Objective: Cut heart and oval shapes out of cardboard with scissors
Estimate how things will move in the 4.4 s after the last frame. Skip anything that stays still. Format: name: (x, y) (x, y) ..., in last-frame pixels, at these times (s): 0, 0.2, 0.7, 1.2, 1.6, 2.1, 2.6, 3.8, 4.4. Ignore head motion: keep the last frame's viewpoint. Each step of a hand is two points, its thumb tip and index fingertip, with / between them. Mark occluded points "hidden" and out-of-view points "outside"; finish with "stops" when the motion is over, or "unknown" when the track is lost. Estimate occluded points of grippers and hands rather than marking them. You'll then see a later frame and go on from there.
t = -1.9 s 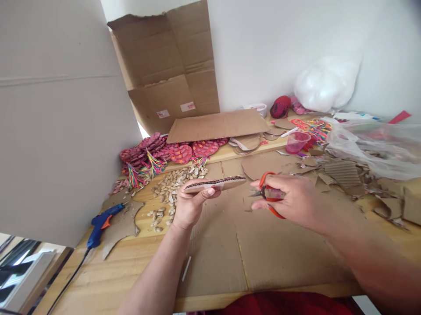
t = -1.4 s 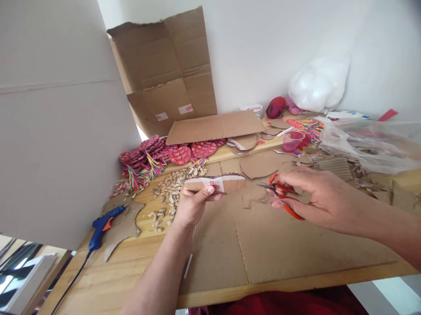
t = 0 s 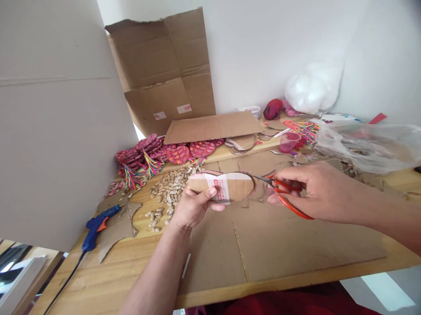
orange-handled scissors: (276, 186) (277, 184) (278, 170) (281, 170) (262, 184) (265, 197) (263, 198) (268, 199) (269, 198)
cardboard heart with white and red tape: (220, 187) (223, 186) (229, 193) (234, 215) stops
plain creased cardboard heart: (222, 177) (228, 173) (241, 172) (241, 174) (224, 188) stops
left hand: (218, 190)/(216, 176) (220, 190)/(217, 173) (227, 197)/(224, 189) (220, 186)/(215, 170) (223, 187)/(215, 174) (219, 187)/(209, 171) stops
right hand: (268, 199)/(286, 197) (267, 195)/(284, 195) (261, 177)/(274, 174) (263, 174)/(273, 172) (249, 190)/(254, 191) (252, 199)/(273, 206) (248, 200)/(275, 207) (259, 201)/(281, 208) (259, 203)/(282, 209)

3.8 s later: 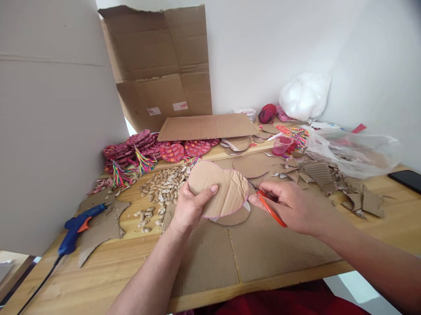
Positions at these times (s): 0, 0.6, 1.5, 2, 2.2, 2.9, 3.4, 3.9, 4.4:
orange-handled scissors: (263, 199) (265, 198) (268, 198) (271, 200) (270, 200) (273, 202) (271, 202) (274, 204) (275, 206)
plain creased cardboard heart: (218, 188) (219, 189) (222, 192) (223, 193) (224, 193) (226, 195) (227, 197) (228, 198) (230, 201)
left hand: (217, 187)/(207, 173) (217, 187)/(207, 172) (221, 192)/(210, 173) (221, 193)/(210, 173) (222, 194)/(213, 176) (224, 197)/(215, 176) (226, 199)/(219, 180) (225, 200)/(219, 179) (226, 203)/(222, 185)
right hand: (254, 201)/(275, 208) (255, 203)/(276, 209) (258, 203)/(281, 209) (261, 208)/(288, 209) (260, 209)/(287, 208) (261, 210)/(292, 210) (258, 210)/(290, 210) (262, 212)/(288, 213) (260, 214)/(285, 217)

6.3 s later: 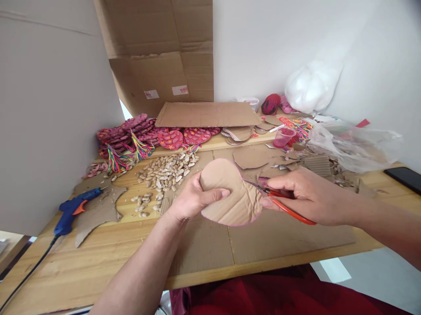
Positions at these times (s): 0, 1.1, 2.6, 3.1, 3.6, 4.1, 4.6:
orange-handled scissors: (275, 197) (273, 197) (277, 226) (264, 237) (263, 240) (264, 241) (260, 246)
plain creased cardboard heart: (231, 193) (231, 194) (221, 204) (218, 211) (220, 214) (220, 214) (221, 218)
left hand: (230, 193)/(226, 176) (231, 194)/(227, 177) (225, 185)/(224, 175) (226, 193)/(227, 183) (227, 196)/(229, 185) (227, 197)/(230, 186) (229, 200)/(232, 189)
right hand: (262, 204)/(289, 204) (260, 204)/(286, 206) (266, 244)/(288, 233) (252, 256)/(274, 251) (251, 255)/(272, 255) (255, 264)/(278, 256) (252, 270)/(276, 260)

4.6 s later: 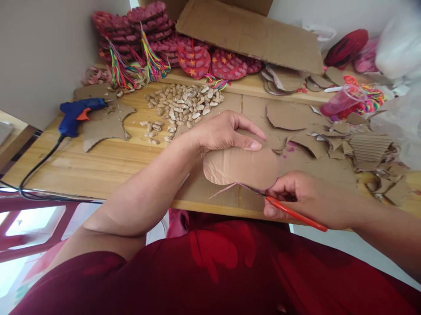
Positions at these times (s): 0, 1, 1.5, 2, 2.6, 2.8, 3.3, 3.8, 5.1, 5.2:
orange-handled scissors: (277, 201) (273, 198) (272, 198) (273, 198) (270, 198) (271, 195) (289, 144) (321, 114) (302, 127) (300, 127)
cardboard heart with white and red tape: hidden hidden hidden hidden hidden hidden (251, 151) (251, 151) (274, 125) (273, 130)
plain creased cardboard heart: (241, 166) (238, 163) (239, 162) (239, 162) (239, 161) (240, 154) (258, 109) (263, 122) (246, 91) (252, 93)
left hand: (261, 149)/(264, 140) (259, 144)/(263, 137) (258, 144)/(263, 136) (258, 145)/(262, 135) (257, 142)/(262, 134) (258, 133)/(257, 124) (252, 97)/(228, 98) (259, 130)/(252, 112) (243, 97)/(236, 96) (249, 100)/(244, 98)
right hand: (262, 217)/(290, 216) (257, 210)/(283, 214) (257, 212)/(281, 216) (258, 212)/(282, 215) (254, 212)/(287, 211) (255, 208)/(286, 207) (271, 146)/(273, 148) (304, 103)/(299, 120) (276, 130)/(287, 128) (274, 131)/(286, 128)

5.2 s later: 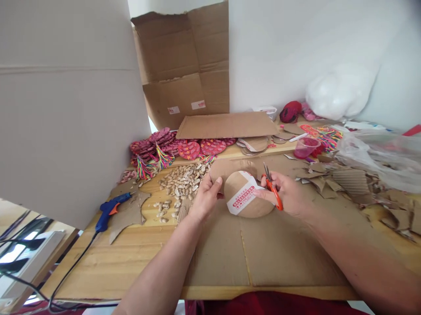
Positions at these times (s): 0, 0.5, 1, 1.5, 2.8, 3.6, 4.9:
orange-handled scissors: (271, 186) (277, 184) (287, 177) (285, 179) (282, 186) (285, 187) (296, 186)
cardboard heart with white and red tape: (249, 194) (243, 191) (244, 187) (239, 185) (243, 189) (244, 188) (248, 182)
plain creased cardboard heart: (227, 170) (249, 170) (246, 173) hidden (243, 176) (244, 176) (250, 186)
left hand: (224, 177)/(224, 171) (239, 188)/(230, 173) (237, 185)/(226, 169) (232, 181)/(221, 173) (224, 181)/(221, 174) (224, 182)/(220, 176) (231, 186)/(228, 182)
right hand: (253, 193)/(263, 186) (256, 182)/(271, 177) (267, 172)/(270, 180) (266, 175)/(266, 184) (259, 188)/(267, 187) (262, 187)/(268, 188) (268, 185)/(271, 183)

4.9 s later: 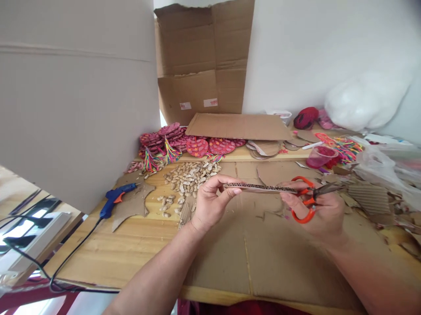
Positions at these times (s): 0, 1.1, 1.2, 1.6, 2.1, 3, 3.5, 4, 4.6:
orange-handled scissors: (310, 196) (301, 206) (303, 206) (298, 205) (294, 207) (302, 182) (297, 190) (295, 191) (292, 193)
cardboard heart with white and red tape: (260, 186) (254, 191) (254, 190) (253, 190) (252, 190) (253, 186) (262, 192) (265, 186) (254, 194)
plain creased cardboard heart: (260, 191) (252, 201) (253, 201) (252, 199) (252, 201) hidden hidden hidden hidden
left hand: (241, 188)/(237, 184) (240, 198)/(241, 192) (241, 199)/(241, 193) (244, 197)/(244, 191) (248, 198)/(249, 193) (248, 209)/(256, 204) (255, 221)/(266, 217) (240, 199)/(259, 191) (251, 201)/(243, 183)
right hand: (279, 192)/(282, 190) (277, 204)/(280, 200) (277, 205)/(281, 199) (278, 203)/(277, 197) (276, 203)/(272, 195) (280, 184)/(277, 175) (278, 192)/(274, 196) unknown

